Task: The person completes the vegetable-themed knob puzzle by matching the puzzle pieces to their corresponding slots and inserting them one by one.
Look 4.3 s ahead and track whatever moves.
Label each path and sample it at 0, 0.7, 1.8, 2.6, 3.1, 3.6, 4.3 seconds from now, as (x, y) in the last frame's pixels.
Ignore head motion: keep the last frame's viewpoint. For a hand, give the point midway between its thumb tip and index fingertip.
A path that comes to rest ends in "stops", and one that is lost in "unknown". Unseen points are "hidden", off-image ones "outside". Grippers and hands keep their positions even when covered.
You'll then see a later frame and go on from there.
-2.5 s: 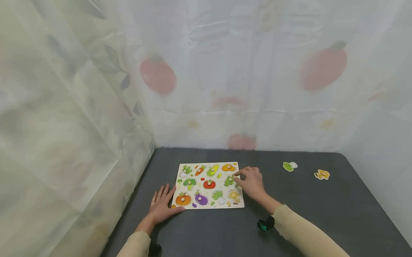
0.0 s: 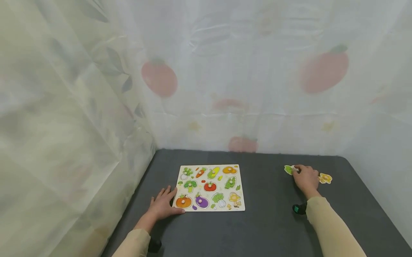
green and white cabbage puzzle piece: (292, 170) (292, 170) (290, 174) (288, 175) (287, 176) (287, 176) (283, 174)
right hand: (292, 169) (291, 168) (290, 174) (287, 176) (286, 177) (286, 176) (282, 175)

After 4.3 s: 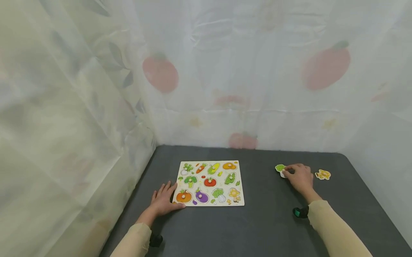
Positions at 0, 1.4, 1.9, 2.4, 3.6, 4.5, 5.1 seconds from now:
green and white cabbage puzzle piece: (282, 171) (238, 186) (229, 191) (224, 195) (218, 195) stops
right hand: (281, 172) (235, 187) (226, 193) (221, 196) (215, 197) (215, 198) (244, 179)

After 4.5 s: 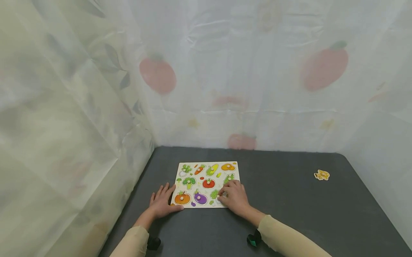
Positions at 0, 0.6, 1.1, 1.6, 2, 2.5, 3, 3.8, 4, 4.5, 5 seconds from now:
yellow mushroom puzzle piece: (322, 175) (322, 175) (322, 175) (322, 174) (321, 174) (321, 174) (322, 174) (282, 173) (270, 175) (251, 183) (238, 192)
right hand: (214, 199) (243, 180) (299, 171) (325, 175) (325, 176) (326, 177) (326, 176) (280, 173) (268, 176) (246, 184) (234, 192)

